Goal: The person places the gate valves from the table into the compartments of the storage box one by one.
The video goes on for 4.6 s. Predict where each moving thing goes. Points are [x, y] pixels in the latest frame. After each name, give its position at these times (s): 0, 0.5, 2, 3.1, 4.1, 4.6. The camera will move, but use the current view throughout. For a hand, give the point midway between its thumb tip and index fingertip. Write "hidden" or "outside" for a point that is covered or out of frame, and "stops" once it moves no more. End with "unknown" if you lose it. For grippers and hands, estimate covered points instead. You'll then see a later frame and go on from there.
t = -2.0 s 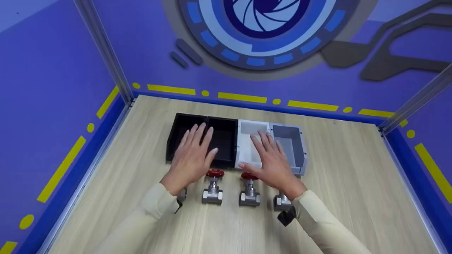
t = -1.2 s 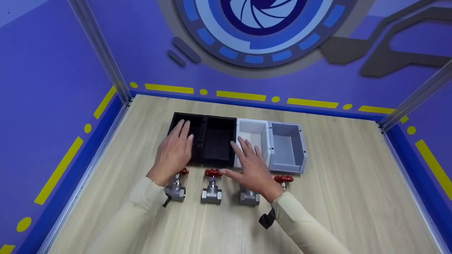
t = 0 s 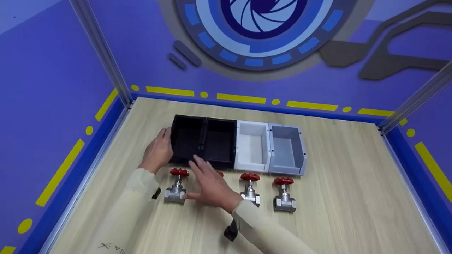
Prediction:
right hand: [190, 180] [184, 184] [179, 185] [183, 181] [183, 184] [182, 185]

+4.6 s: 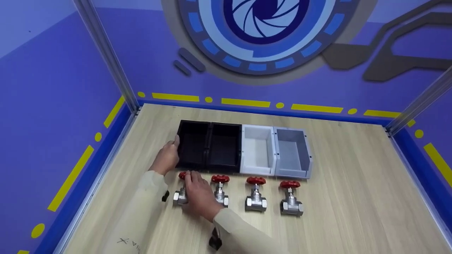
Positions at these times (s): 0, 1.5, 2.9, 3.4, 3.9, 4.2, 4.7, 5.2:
steel gate valve with red handwheel: [182, 191] [180, 189] [190, 170] [189, 166] [190, 162] [190, 161] [191, 157] [192, 155]
right hand: [188, 190] [185, 188] [194, 171] [193, 168] [195, 163] [194, 161] [195, 158] [197, 155]

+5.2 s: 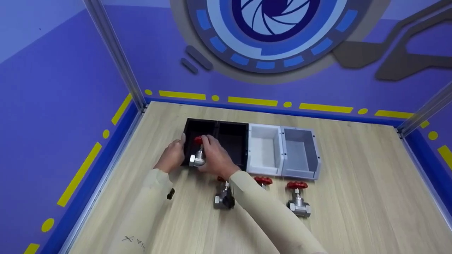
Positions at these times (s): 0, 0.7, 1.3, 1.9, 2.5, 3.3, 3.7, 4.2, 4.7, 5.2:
steel gate valve with red handwheel: [198, 153] [198, 151] [198, 149] [197, 147] stops
right hand: [203, 154] [203, 152] [202, 150] [202, 148] stops

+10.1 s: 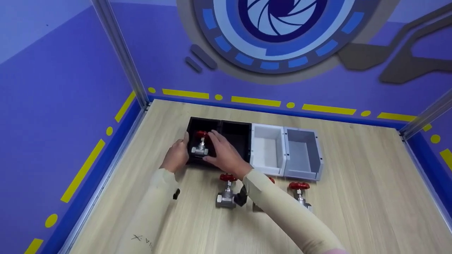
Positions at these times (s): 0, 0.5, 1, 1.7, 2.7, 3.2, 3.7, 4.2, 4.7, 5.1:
left hand: [189, 143] [189, 142] [189, 142] [206, 134] [221, 141] [224, 142] stops
right hand: [209, 147] [210, 149] [220, 152] [227, 158] [229, 170] [231, 173] [229, 180] [229, 186] [231, 189] [232, 192]

